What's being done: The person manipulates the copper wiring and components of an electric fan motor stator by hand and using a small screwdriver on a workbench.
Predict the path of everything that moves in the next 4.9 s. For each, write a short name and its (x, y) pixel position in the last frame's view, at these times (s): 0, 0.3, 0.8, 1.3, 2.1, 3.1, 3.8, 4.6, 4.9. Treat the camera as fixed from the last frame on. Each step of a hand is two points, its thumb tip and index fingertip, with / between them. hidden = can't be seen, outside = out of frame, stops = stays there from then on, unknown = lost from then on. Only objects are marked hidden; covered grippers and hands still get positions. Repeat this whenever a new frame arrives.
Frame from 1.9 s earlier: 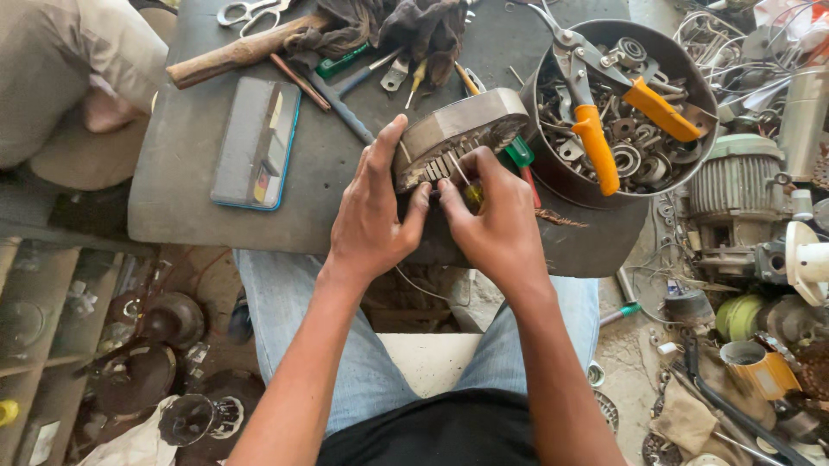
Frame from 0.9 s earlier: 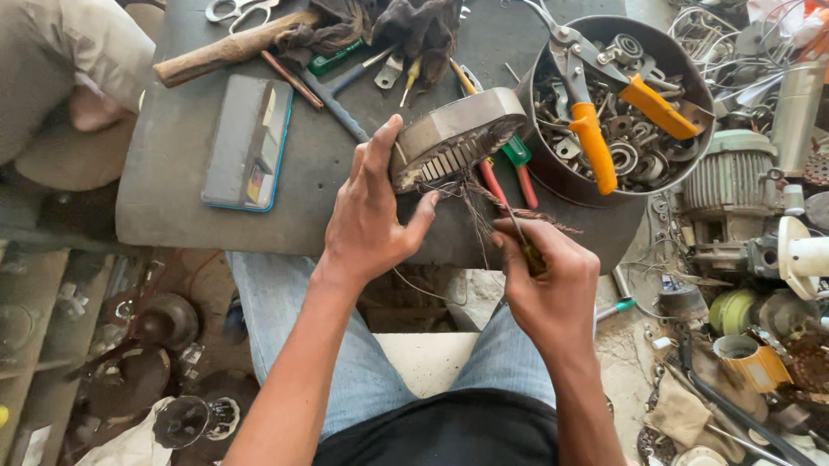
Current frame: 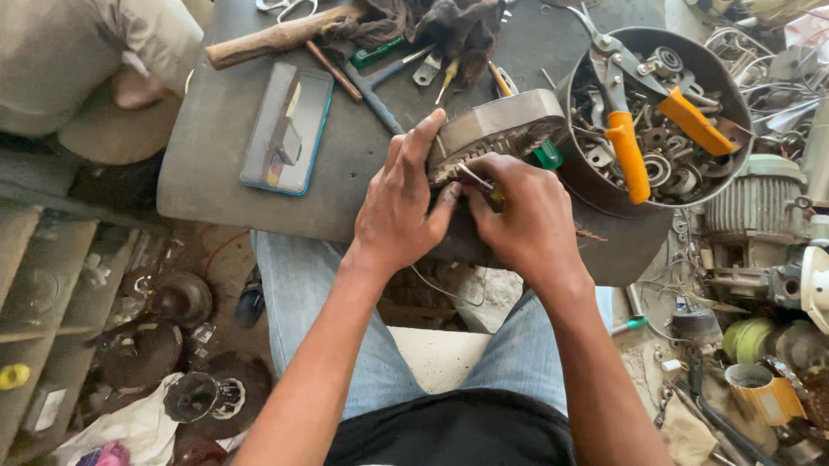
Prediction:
round metal motor stator with copper windings: (495, 135) (500, 132) (494, 138) (485, 144) (485, 144) (469, 153) (490, 152) (469, 154) (470, 163)
small yellow-handled screwdriver: (490, 192) (488, 184) (542, 221) (565, 342) (522, 252) (494, 294) (486, 38) (488, 50) (494, 58)
left hand: (451, 190)/(431, 112) (451, 190)/(435, 110) (454, 189)/(431, 112) (458, 236)/(439, 202) (492, 236)/(486, 222) (468, 213)/(453, 204) (492, 257)/(491, 255) (570, 278)/(563, 275) (631, 278)/(613, 257)
right hand: (469, 191)/(468, 165) (467, 182)/(485, 166) (516, 203)/(520, 188) (549, 304)/(553, 290) (493, 228)/(513, 207) (479, 281)/(484, 254) (462, 4)/(475, 11) (461, 28)/(477, 47) (463, 37)/(478, 52)

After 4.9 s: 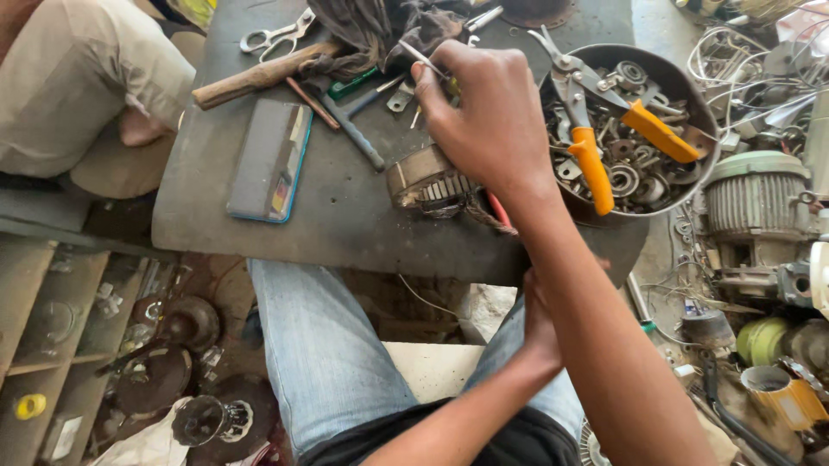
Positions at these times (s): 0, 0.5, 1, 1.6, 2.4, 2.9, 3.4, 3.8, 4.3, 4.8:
round metal motor stator with copper windings: (434, 179) (446, 181) (451, 139) (444, 140) (453, 147) stops
small yellow-handled screwdriver: (447, 80) (526, 97) (512, 293) (457, 257) (453, 249) (450, 239) (455, 219) (466, 223) (473, 225) (564, 241)
left hand: (606, 280)/(590, 260) (430, 311)/(437, 293) (423, 160)/(437, 105) (420, 208)/(375, 126) (424, 213)/(393, 140) (428, 212)/(396, 141) (419, 206)/(404, 140) (417, 199)/(398, 137) (427, 202)/(404, 141) (429, 197)/(407, 138)
right hand: (415, 64)/(433, 76) (507, 74)/(503, 48) (486, 279)/(511, 255) (446, 257)/(453, 224) (439, 242)/(445, 216) (441, 232)/(452, 204) (436, 203)/(450, 181) (457, 207)/(457, 192) (440, 211)/(453, 187) (542, 204)/(536, 208)

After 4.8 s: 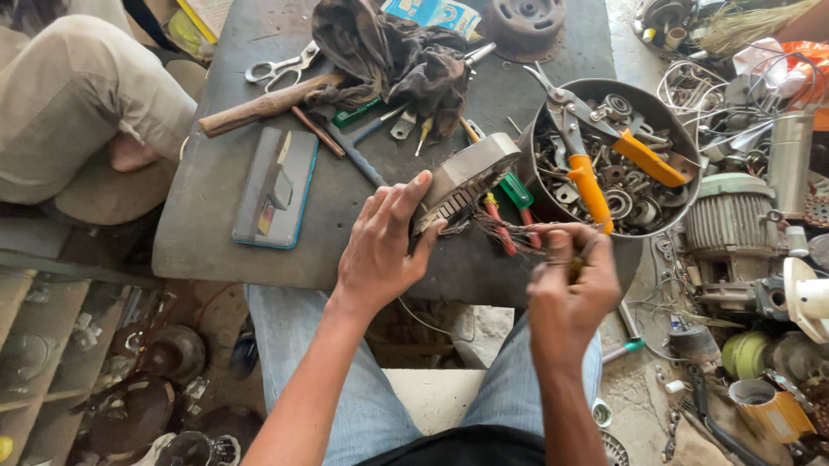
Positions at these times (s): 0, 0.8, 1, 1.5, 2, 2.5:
small yellow-handled screwdriver: (574, 264) (574, 297) (635, 311) (482, 248) (466, 260) (509, 272)
right hand: (551, 229)/(544, 232) (577, 273)/(573, 275) (635, 282)/(628, 282) (470, 248)/(478, 209) (454, 250)/(454, 224) (487, 258)/(496, 222)

